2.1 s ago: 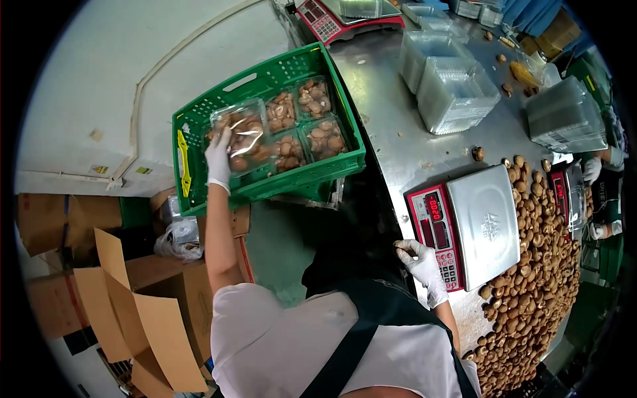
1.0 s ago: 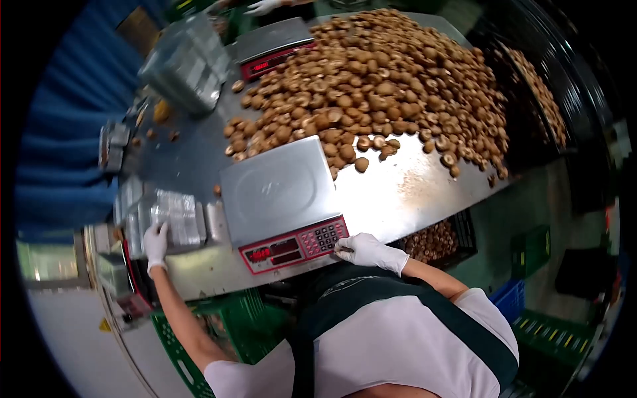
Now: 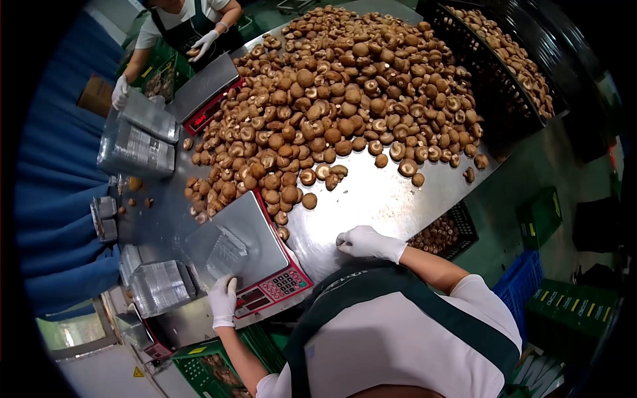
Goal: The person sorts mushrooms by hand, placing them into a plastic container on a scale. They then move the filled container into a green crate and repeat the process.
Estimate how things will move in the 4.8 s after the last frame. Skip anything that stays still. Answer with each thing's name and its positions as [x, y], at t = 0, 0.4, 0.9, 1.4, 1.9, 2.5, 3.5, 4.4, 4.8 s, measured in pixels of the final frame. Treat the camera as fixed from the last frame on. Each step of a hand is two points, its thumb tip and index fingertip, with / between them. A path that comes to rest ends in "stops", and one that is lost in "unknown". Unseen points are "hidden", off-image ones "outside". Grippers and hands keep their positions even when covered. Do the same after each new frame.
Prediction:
double handful of brown mushrooms: hidden hidden [341, 132] [348, 171] [346, 224] stops
small handful of brown mushrooms: hidden hidden hidden hidden hidden hidden hidden [333, 183] [306, 179]
left hand: [233, 280]/[230, 275] [264, 206]/[250, 192] [342, 134]/[325, 104] [359, 181]/[345, 157] [353, 242]/[342, 220] [334, 224]/[323, 210] [329, 221]/[319, 204] [324, 208]/[320, 199] [294, 204]/[298, 193]
right hand: [341, 249]/[340, 246] [360, 178]/[357, 171] [340, 116]/[345, 85] [349, 159]/[344, 145] [365, 232]/[355, 221] [350, 165]/[348, 141] [344, 172]/[336, 151] [335, 186]/[334, 180] [305, 185]/[308, 181]

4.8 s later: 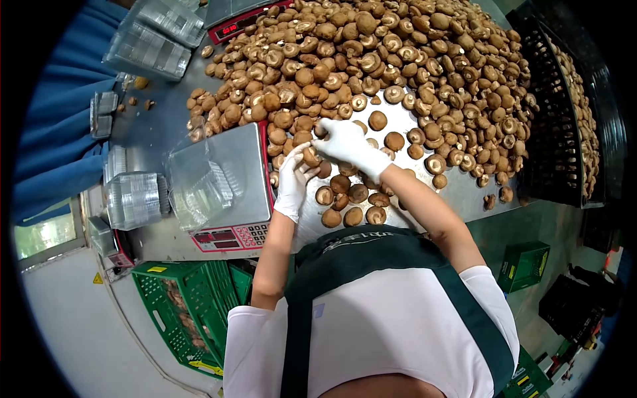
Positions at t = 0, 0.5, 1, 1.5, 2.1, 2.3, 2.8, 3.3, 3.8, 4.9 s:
double handful of brown mushrooms: [350, 193] [350, 193] [350, 193] [360, 183] [359, 185] [360, 183] [351, 182] [346, 184] [353, 182] [372, 187]
small handful of brown mushrooms: [323, 131] [360, 148] [452, 219] hidden hidden hidden hidden hidden hidden hidden
brown mushroom: hidden hidden [413, 204] [410, 201] [458, 224] hidden hidden hidden hidden hidden
left hand: [299, 155]/[308, 143] [306, 157]/[308, 148] [331, 166]/[326, 147] [359, 214]/[367, 195] [363, 221]/[370, 194] [379, 224]/[396, 201] [347, 196]/[349, 179] [319, 197]/[315, 180] [342, 187]/[330, 161] [363, 197]/[361, 171]
right hand: [319, 138]/[325, 135] [365, 136]/[358, 142] [461, 221]/[444, 208] [417, 209]/[420, 196] [460, 233]/[453, 219] [462, 209]/[466, 201] [441, 185]/[433, 172] [366, 147]/[372, 131] [402, 162]/[405, 150] [445, 197]/[446, 188]

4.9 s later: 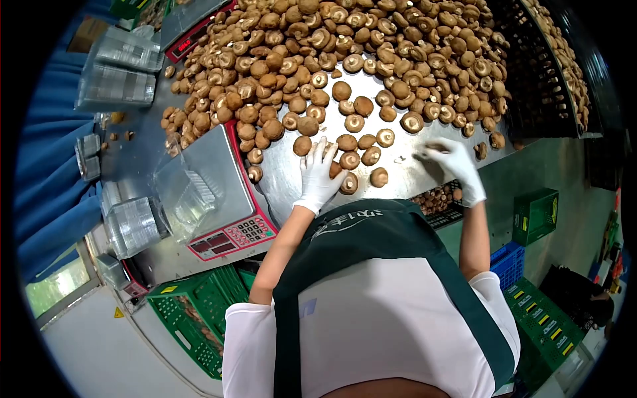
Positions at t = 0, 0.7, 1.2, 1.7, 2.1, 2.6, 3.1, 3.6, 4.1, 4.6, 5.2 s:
double handful of brown mushrooms: [350, 159] [331, 162] [331, 162] [331, 162] [331, 162] [331, 162] [336, 156] [336, 153] [332, 153] [283, 160] [174, 201]
left hand: [343, 172]/[334, 145] [316, 152]/[299, 126] [302, 186]/[296, 173] [292, 182]/[297, 181] [291, 191]/[300, 196] [292, 247]/[290, 229] [334, 187]/[307, 141] [337, 182]/[314, 136] [337, 182]/[314, 140] [292, 193]/[257, 150] [181, 228]/[157, 199]
right hand: [427, 152]/[427, 144] [351, 134]/[353, 111] [581, 322]/[565, 328] outside outside [421, 173]/[417, 142] [363, 175]/[366, 123] [356, 166]/[350, 125] [339, 174]/[340, 129] [292, 181]/[288, 125] [179, 212]/[167, 176]

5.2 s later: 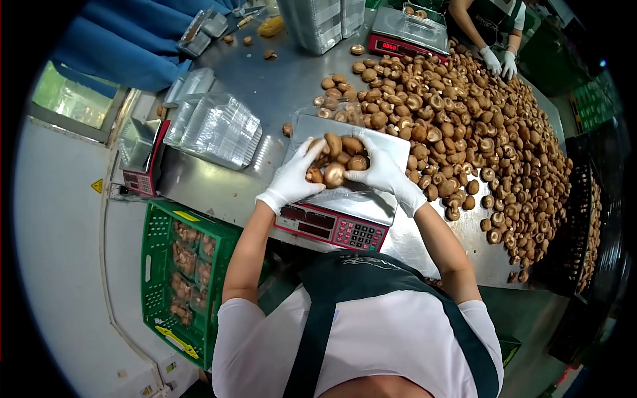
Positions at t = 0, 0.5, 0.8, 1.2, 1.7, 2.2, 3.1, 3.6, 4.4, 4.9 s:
double handful of brown mushrooms: [336, 159] [334, 172] [341, 172] [342, 172] [344, 173] [363, 173] [353, 174] stops
pair of brown mushrooms: hidden [355, 169] [373, 165] [360, 180] [439, 234] hidden hidden hidden hidden hidden
small handful of brown mushrooms: hidden hidden hidden hidden hidden hidden [430, 188] [359, 156] stops
left hand: [323, 187]/[323, 141] [330, 155]/[332, 135] [335, 154]/[330, 130] [336, 178]/[338, 161] [346, 191]/[355, 169] [363, 191]/[371, 165] [335, 185]/[330, 164] [293, 185]/[285, 168] [311, 115]/[300, 109] [328, 139]/[318, 119]
right hand: [345, 174]/[352, 135] [345, 179]/[348, 146] [380, 164]/[375, 151] [359, 186]/[367, 168] [437, 239]/[440, 228] [475, 253]/[481, 249] [436, 186]/[425, 175] [394, 169]/[398, 150] [430, 197]/[428, 189] [405, 201]/[414, 182]

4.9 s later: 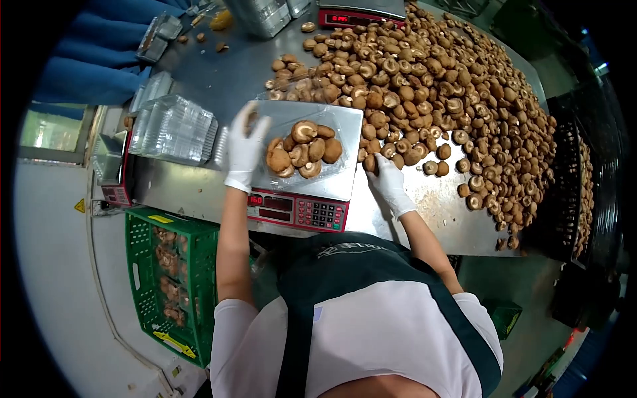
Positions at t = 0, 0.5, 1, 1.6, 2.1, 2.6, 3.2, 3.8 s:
clear plastic clamshell container: [303, 149] [303, 149] [303, 149] [303, 149] [303, 149] [302, 152] [306, 212] [254, 229]
double handful of brown mushrooms: [303, 150] [310, 147] [305, 150] [301, 153] [301, 153] [301, 151] [305, 213] [251, 234]
brown mushroom: [371, 162] [373, 149] [321, 152] [323, 154] [323, 154] [320, 151] hidden hidden
left hand: [266, 120]/[256, 102] [319, 172]/[325, 143] [308, 179]/[295, 155] [255, 180]/[256, 159] [221, 156]/[221, 146] [276, 190]/[274, 186] [271, 214]/[254, 202] [238, 259]/[215, 237]
right hand: [367, 173]/[376, 152] [371, 159]/[373, 138] [325, 170]/[323, 137] [348, 135]/[350, 120] [344, 80]/[330, 82] [345, 159]/[345, 149] [342, 183]/[340, 183] [280, 234]/[276, 222]

